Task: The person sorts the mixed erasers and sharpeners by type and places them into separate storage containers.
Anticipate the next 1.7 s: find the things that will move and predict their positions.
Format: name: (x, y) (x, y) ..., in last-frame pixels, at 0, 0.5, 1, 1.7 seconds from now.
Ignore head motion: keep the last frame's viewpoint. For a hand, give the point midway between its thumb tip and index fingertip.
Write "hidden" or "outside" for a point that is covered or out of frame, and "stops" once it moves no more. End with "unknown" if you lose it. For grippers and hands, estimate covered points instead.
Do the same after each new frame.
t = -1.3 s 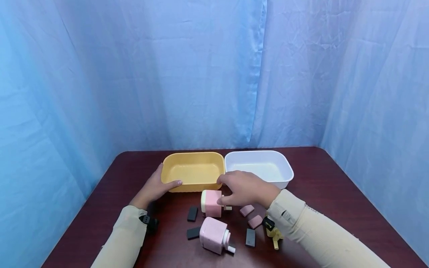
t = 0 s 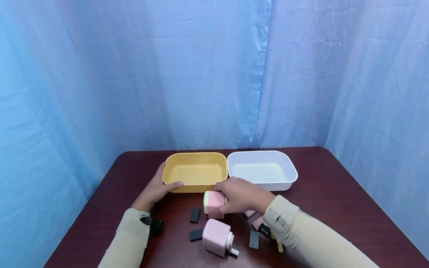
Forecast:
pink and cream pencil sharpener: (215, 204) (215, 204) (216, 201) (214, 191)
right hand: (220, 202) (221, 201) (223, 198) (220, 189)

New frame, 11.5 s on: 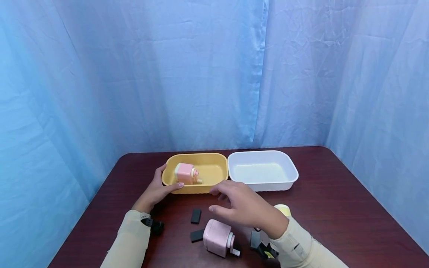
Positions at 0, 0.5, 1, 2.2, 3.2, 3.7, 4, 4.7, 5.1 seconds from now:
pale lilac-pink pencil sharpener: (218, 237) (218, 237) (218, 237) (218, 237) (217, 236) (216, 229) (217, 226) (214, 216) (210, 205)
right hand: (213, 201) (218, 209) (221, 225) (226, 239) (226, 235) (225, 228) (226, 224) (223, 216) (219, 207)

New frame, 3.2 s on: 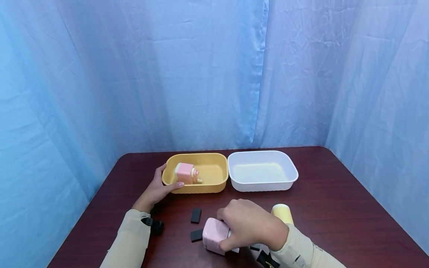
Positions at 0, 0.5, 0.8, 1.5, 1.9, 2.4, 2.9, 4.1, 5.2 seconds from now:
pale lilac-pink pencil sharpener: (217, 235) (216, 228) (217, 225) (214, 216) (210, 205) (208, 196) (207, 189) (205, 175) (205, 167)
right hand: (226, 234) (225, 227) (226, 224) (223, 216) (219, 207) (217, 199) (215, 190) (214, 178) (215, 170)

